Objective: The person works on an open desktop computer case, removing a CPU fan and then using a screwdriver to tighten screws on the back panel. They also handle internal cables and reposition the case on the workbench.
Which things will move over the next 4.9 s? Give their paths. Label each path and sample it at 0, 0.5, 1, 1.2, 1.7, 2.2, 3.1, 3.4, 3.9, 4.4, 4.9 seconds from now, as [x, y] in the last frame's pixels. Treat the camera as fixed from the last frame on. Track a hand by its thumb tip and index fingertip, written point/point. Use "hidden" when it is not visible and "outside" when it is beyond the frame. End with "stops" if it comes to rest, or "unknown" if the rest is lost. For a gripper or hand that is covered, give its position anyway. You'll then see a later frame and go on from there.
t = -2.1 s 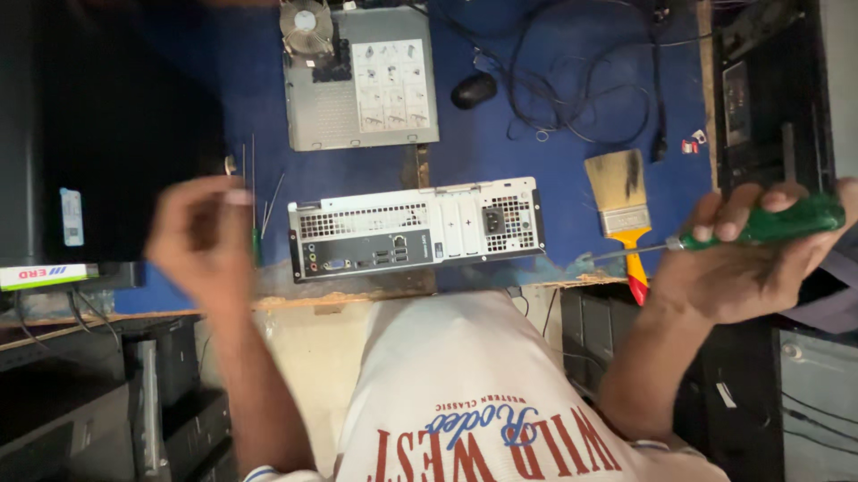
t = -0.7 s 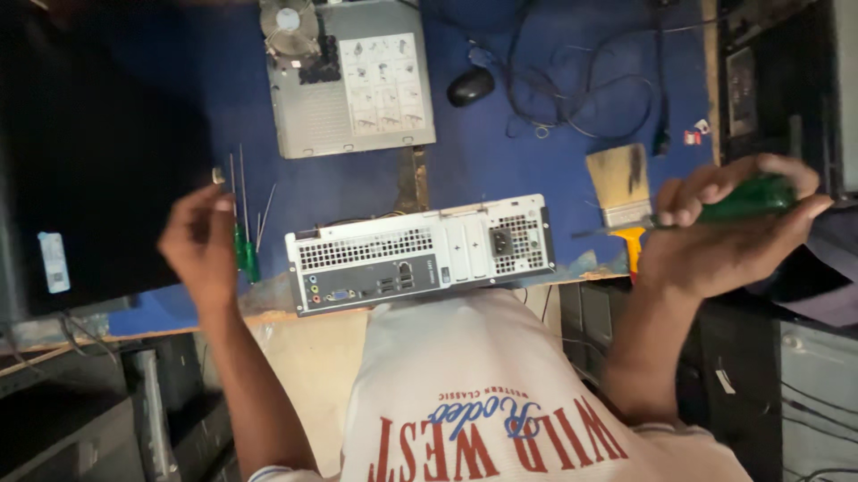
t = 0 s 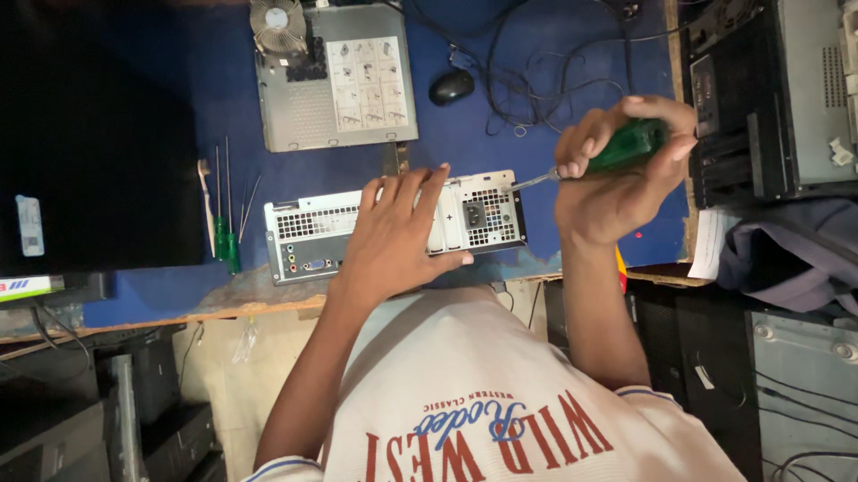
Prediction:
green-handled screwdriver: [595, 159] [592, 159] [565, 145] [565, 139] [571, 141] [551, 153] [552, 142] [547, 148] [548, 162] [559, 159] [561, 157]
right hand: [696, 150]/[628, 121] [688, 144]/[617, 117] [634, 127]/[618, 87] [600, 118]/[603, 87] [605, 132]/[610, 77] [572, 132]/[580, 88] [604, 106]/[594, 70] [571, 124]/[589, 82] [561, 139]/[557, 101] [580, 137]/[590, 100] [573, 137]/[590, 107]

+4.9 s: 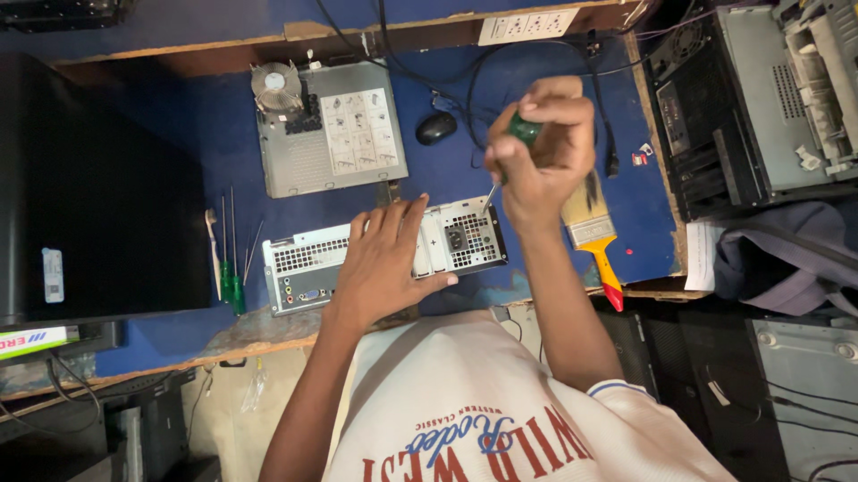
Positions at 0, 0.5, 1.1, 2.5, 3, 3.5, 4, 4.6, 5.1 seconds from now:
left hand: [456, 282]/[417, 197] [456, 281]/[417, 196] [455, 281]/[417, 196] [455, 281]/[417, 197] [402, 236]/[396, 179] [386, 225]/[400, 203] [386, 227]/[401, 204] [389, 227]/[402, 205] [429, 232]/[428, 197]
right hand: [511, 138]/[526, 115] [548, 127]/[532, 104] [539, 134]/[524, 108] [517, 141]/[513, 88] [508, 130]/[515, 86] [510, 133]/[510, 89] [515, 128]/[525, 80] [527, 125]/[525, 80] [562, 115]/[545, 84]

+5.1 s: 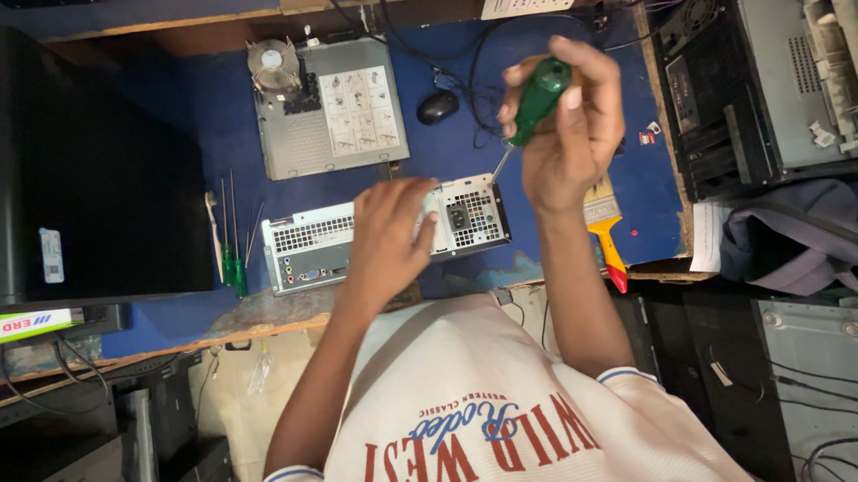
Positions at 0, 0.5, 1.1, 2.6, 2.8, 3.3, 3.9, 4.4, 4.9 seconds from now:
open desktop computer case: [386, 234] [386, 234] [386, 234] [386, 234] [389, 230] [394, 229] [392, 236] [375, 251] [350, 254]
green-handled screwdriver: [527, 122] [633, 147] [584, 202] [541, 220] [528, 215] [502, 220] stops
left hand: [434, 214]/[432, 177] [442, 205]/[448, 193] [283, 244]/[281, 232] [256, 237]/[250, 212] [281, 256]/[268, 212] [343, 288]/[273, 208] [346, 306]/[278, 237] [365, 328]/[277, 295] [391, 341]/[345, 345]
right hand: [576, 89]/[559, 55] [742, 154]/[744, 101] [645, 184]/[644, 169] [550, 230]/[563, 221] [539, 250]/[550, 233] [527, 236]/[531, 237] [391, 248]/[381, 201] [393, 258]/[369, 222] [401, 273]/[372, 251]

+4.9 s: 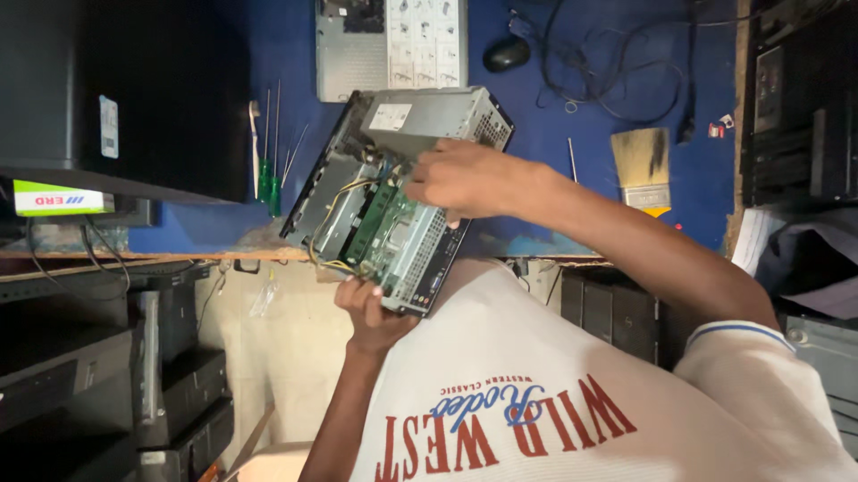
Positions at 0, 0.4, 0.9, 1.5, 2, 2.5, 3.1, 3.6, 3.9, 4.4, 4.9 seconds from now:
open desktop computer case: [399, 194] [411, 187] [426, 183] [437, 177] stops
long yellow and black power cable: [322, 234] [322, 234] [322, 234] [431, 246] [430, 223] [414, 219] [408, 220] [408, 220] [410, 220] [410, 220] [422, 219]
left hand: [421, 292]/[380, 287] [434, 306]/[417, 277] [372, 262]/[371, 259] [415, 248]/[408, 257] [425, 211]/[415, 222] [406, 209]/[398, 222] [408, 208]/[401, 218] [409, 208]/[402, 217] [412, 209]/[405, 216] [409, 210]/[403, 218] [419, 212]/[410, 223]
right hand: [452, 225]/[427, 196] [482, 217]/[471, 208] [506, 205]/[502, 206] [473, 236]/[465, 222] [438, 258]/[438, 255] [444, 250]/[441, 249] [438, 248]/[442, 245] [438, 251]/[444, 248] [431, 252]/[443, 247] [435, 257]/[438, 251] [480, 204]/[479, 195]

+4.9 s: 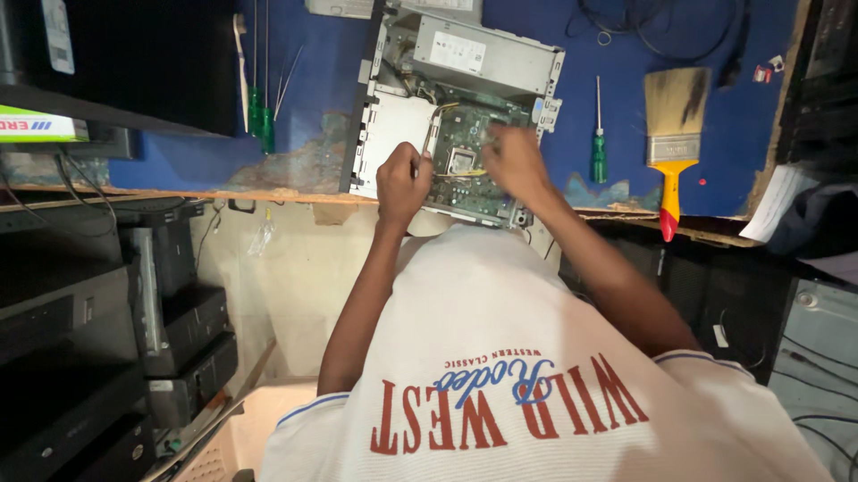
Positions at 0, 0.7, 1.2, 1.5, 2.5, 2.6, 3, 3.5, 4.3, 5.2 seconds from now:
long yellow and black power cable: [432, 161] [570, 117] [471, 184] [458, 179] [466, 176] [467, 173] [471, 172] [465, 164] stops
left hand: [426, 154]/[415, 167] [430, 154]/[421, 167] [458, 166]/[448, 162] [471, 188]/[469, 178] [461, 201]/[472, 188] [467, 198]/[481, 185] [467, 189]/[479, 185] [393, 68]/[408, 54] [398, 83]/[413, 75] [376, 41]/[357, 12]
right hand: [493, 149]/[491, 139] [696, 92]/[726, 71] [525, 147]/[532, 114] [492, 142]/[495, 128] [457, 107]/[449, 104] [454, 104]/[446, 101] [451, 102]/[450, 99] [445, 96]/[438, 84] [447, 98]/[431, 72] [427, 89]/[425, 87]

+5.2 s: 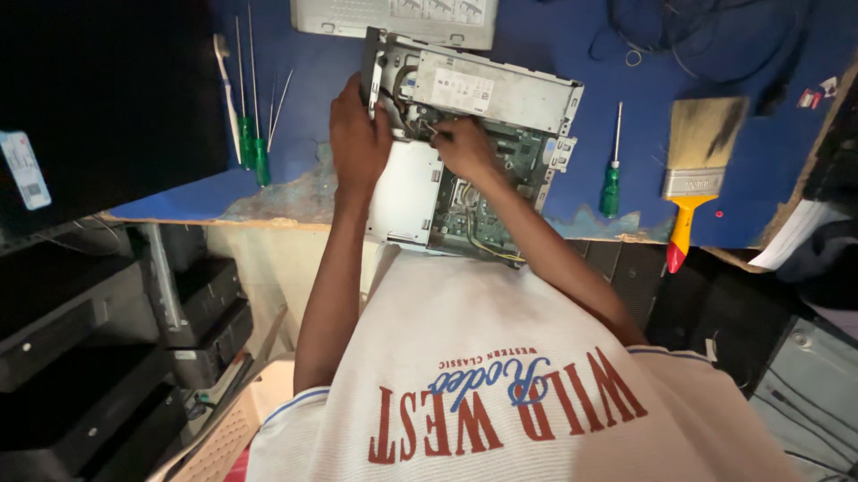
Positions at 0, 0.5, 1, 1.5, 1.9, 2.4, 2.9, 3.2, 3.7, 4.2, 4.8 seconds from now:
open desktop computer case: [464, 147] [466, 145] [467, 145] [469, 146] [468, 153] [467, 147] [467, 151] [468, 155] [469, 158] [474, 169] [467, 176]
long yellow and black power cable: [471, 225] [471, 225] [471, 225] [471, 225] [471, 225] [471, 225] [471, 225] [508, 192] [492, 177] [439, 160] [350, 189]
short yellow and black power cable: [406, 110] [411, 110] [413, 113] [413, 111] [412, 117] [423, 123] [420, 125] [437, 113] [430, 78] [421, 89] [348, 102]
left hand: [378, 104]/[357, 71] [379, 106]/[358, 75] [378, 108]/[360, 76] [380, 111]/[365, 84] [382, 108]/[365, 86] [381, 110]/[359, 82] [381, 111]/[362, 84] [382, 114]/[365, 88] [384, 116]/[369, 90] [419, 116]/[391, 70] [276, 76]/[321, 110]
right hand: [435, 138]/[433, 131] [439, 136]/[437, 125] [438, 138]/[432, 133] [440, 139]/[434, 131] [445, 132]/[443, 125] [469, 143]/[466, 134] [458, 175]/[461, 165] [474, 145]/[471, 147] [456, 99]/[449, 108] [452, 99]/[430, 98] [540, 196]/[541, 183]

